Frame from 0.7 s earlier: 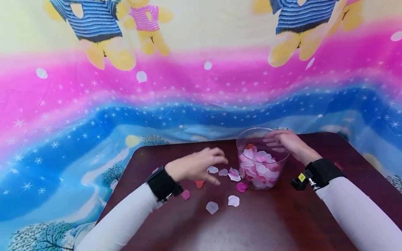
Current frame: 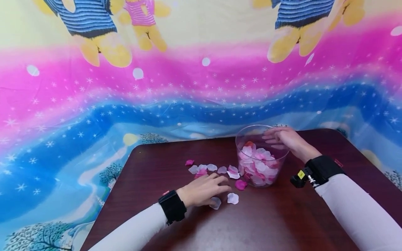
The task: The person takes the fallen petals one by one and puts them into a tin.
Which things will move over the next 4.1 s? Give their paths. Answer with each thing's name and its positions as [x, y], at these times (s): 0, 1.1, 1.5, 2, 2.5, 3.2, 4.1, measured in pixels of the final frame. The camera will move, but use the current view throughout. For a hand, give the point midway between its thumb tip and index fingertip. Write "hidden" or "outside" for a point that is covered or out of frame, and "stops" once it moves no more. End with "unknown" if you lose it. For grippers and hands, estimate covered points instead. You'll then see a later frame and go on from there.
bunch of white and pink petals: [231, 187] [233, 185] [226, 185] [235, 142] [257, 143] hidden hidden
left hand: [226, 200] [239, 189] [231, 187] [241, 146] [262, 146] [206, 153] [199, 180]

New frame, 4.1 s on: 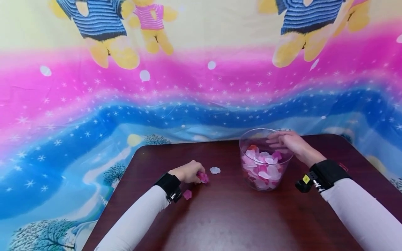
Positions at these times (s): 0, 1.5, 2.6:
pink petal: [187, 195] [187, 195] [207, 185]
left hand: [202, 182] [242, 140] [213, 178]

